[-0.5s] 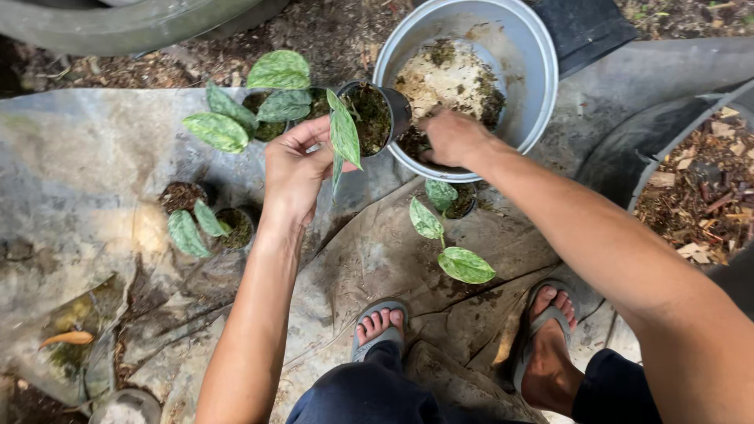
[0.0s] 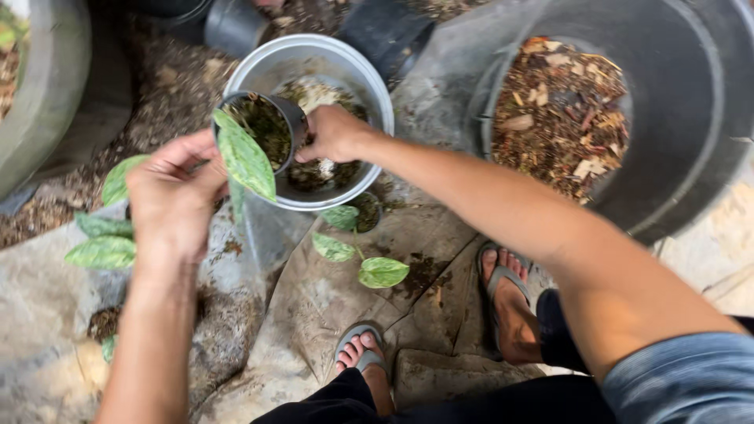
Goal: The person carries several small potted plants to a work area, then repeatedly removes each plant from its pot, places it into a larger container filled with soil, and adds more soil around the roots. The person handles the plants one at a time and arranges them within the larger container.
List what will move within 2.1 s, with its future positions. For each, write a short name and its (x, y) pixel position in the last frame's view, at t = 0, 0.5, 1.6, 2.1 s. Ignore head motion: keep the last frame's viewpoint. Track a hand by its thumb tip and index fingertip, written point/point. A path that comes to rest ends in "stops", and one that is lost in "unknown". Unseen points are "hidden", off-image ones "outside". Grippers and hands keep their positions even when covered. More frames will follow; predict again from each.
small black pot with variegated green-leaved plant: (259, 135) (551, 147) (541, 168) (540, 172)
clump of green moss: hidden (611, 62) (551, 155) (534, 152)
left hand: (235, 153)/(226, 129) (532, 136)/(533, 117) (527, 180)/(551, 157) (532, 162)/(548, 154)
right hand: (301, 160)/(306, 138) (610, 72)/(608, 62) (549, 164)/(554, 157) (531, 168)/(539, 146)

